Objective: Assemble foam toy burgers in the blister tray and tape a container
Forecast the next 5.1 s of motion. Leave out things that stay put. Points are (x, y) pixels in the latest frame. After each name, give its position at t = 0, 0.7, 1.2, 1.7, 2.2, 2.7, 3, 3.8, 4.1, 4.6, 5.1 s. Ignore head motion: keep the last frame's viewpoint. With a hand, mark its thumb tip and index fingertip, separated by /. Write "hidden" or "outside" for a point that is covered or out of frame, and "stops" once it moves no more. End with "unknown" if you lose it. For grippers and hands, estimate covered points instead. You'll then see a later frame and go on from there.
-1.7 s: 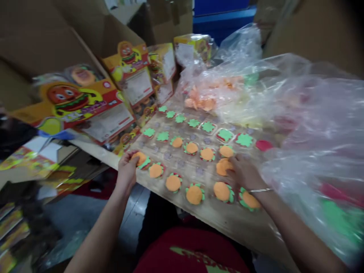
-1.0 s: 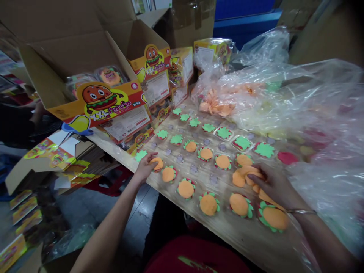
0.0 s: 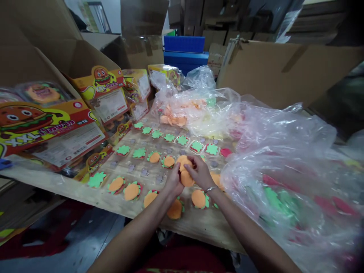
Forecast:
orange foam burger slice: (183, 162) (178, 160) (186, 151) (195, 144) stops
orange foam burger slice: hidden hidden hidden (169, 158) (205, 144) (210, 147) (212, 149) stops
orange foam burger slice: (187, 178) (173, 171) (170, 172) (166, 173) (171, 175) (181, 173) (181, 168) (152, 166) (131, 154) (142, 152) (140, 153)
orange foam burger slice: hidden hidden hidden hidden (172, 170) (179, 167) (179, 162) (171, 155) (172, 158) (178, 155) (181, 140)
left hand: (181, 163)/(187, 162) (169, 159)/(173, 158) unknown
right hand: (186, 165)/(187, 158) (175, 157)/(178, 154) (186, 149)/(189, 147) (197, 144)/(196, 140) (204, 144)/(203, 143) (214, 146)/(212, 144) (191, 153)/(191, 152) (173, 154)/(173, 153) (171, 156)/(170, 155) (176, 153)/(176, 153) (183, 139)/(182, 136)

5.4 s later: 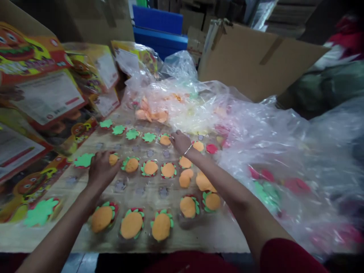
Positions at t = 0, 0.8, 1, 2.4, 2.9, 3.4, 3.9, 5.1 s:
orange foam burger slice: hidden (196, 168) (184, 165) (150, 139) stops
orange foam burger slice: hidden (187, 170) (183, 175) (123, 149) (129, 137) (133, 136) stops
orange foam burger slice: hidden hidden (185, 178) (102, 170) (90, 178) (106, 148) (115, 133) (119, 132)
left hand: (124, 160)/(119, 155) (187, 171)/(184, 170) (182, 171)/(180, 167) (98, 173)/(96, 169) (89, 180)/(85, 175) (81, 182)/(71, 174) unknown
right hand: (172, 141)/(173, 140) (198, 177)/(197, 170) (187, 173)/(187, 166) (124, 149)/(121, 148) (130, 135)/(129, 133) (102, 149)/(104, 145) (119, 130)/(118, 127) (203, 186)/(201, 183)

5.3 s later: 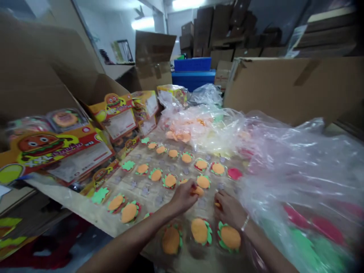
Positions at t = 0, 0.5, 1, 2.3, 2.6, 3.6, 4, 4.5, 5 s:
orange foam burger slice: (197, 191) (144, 138) stops
orange foam burger slice: hidden hidden (214, 205) (130, 165) (134, 165) (130, 163) stops
orange foam burger slice: hidden hidden hidden (218, 201) (212, 199) (100, 195) (100, 194) (104, 192) (104, 192)
orange foam burger slice: (218, 204) (215, 204) (212, 204) (220, 203) (215, 202) (229, 215) (226, 215) (220, 214) outside
left hand: (195, 195)/(196, 190) (145, 134)/(144, 135) (149, 138)/(148, 135) (129, 165)/(131, 161) (138, 170)/(138, 166) (102, 194)/(103, 185) (98, 192)/(99, 185) (105, 190)/(105, 190) (170, 197)/(167, 186)

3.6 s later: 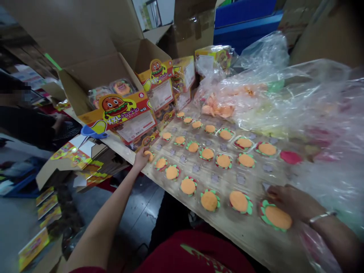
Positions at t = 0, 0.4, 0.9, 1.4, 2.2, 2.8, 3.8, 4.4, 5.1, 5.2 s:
orange foam burger slice: (272, 194) (269, 193) (267, 189) outside (299, 206) hidden (266, 233) (266, 233) (266, 233) (275, 244)
green foam lettuce piece: hidden hidden hidden hidden hidden outside (311, 174) (301, 150) (310, 150) (310, 150)
clear plastic bag of green foam lettuce: (338, 186) (338, 186) (338, 186) (338, 186) (338, 186) (338, 186) hidden outside outside outside
left hand: (149, 154)/(149, 148) (145, 152)/(145, 147) (151, 152)/(150, 151) (211, 164)/(208, 155) (333, 220)/(317, 204) (280, 236)/(287, 241) (303, 168)/(290, 164) (297, 149)/(304, 144) (305, 182)/(304, 185) (292, 229)/(296, 238)
right hand: (270, 195)/(271, 199) (267, 194)/(267, 197) (274, 189)/(264, 182) outside (319, 218)/(312, 200) outside (343, 236)/(332, 217) (356, 214)/(342, 195) (353, 214)/(341, 197) (351, 214)/(339, 198)

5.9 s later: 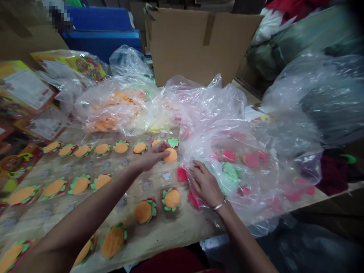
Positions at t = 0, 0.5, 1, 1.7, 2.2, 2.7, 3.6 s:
orange foam burger slice: (170, 155) (173, 142) (167, 146) stops
clear plastic bag of green foam lettuce: (229, 174) (228, 170) (226, 174) (265, 161) hidden hidden (38, 209)
left hand: (171, 153)/(169, 150) (174, 142)/(177, 137) (199, 150)/(190, 137) (216, 102)/(228, 86) unknown
right hand: (194, 177)/(188, 171) (194, 177)/(186, 169) (270, 183)/(299, 176) (346, 152)/(356, 144) unknown

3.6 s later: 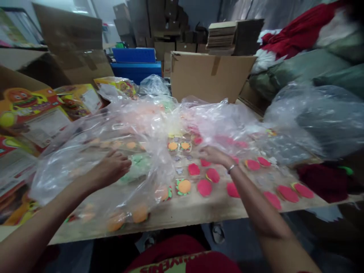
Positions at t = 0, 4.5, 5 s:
clear plastic bag of green foam lettuce: (111, 167) outside outside
left hand: (127, 168)/(125, 173) outside/(219, 254) (220, 232)/(222, 233)

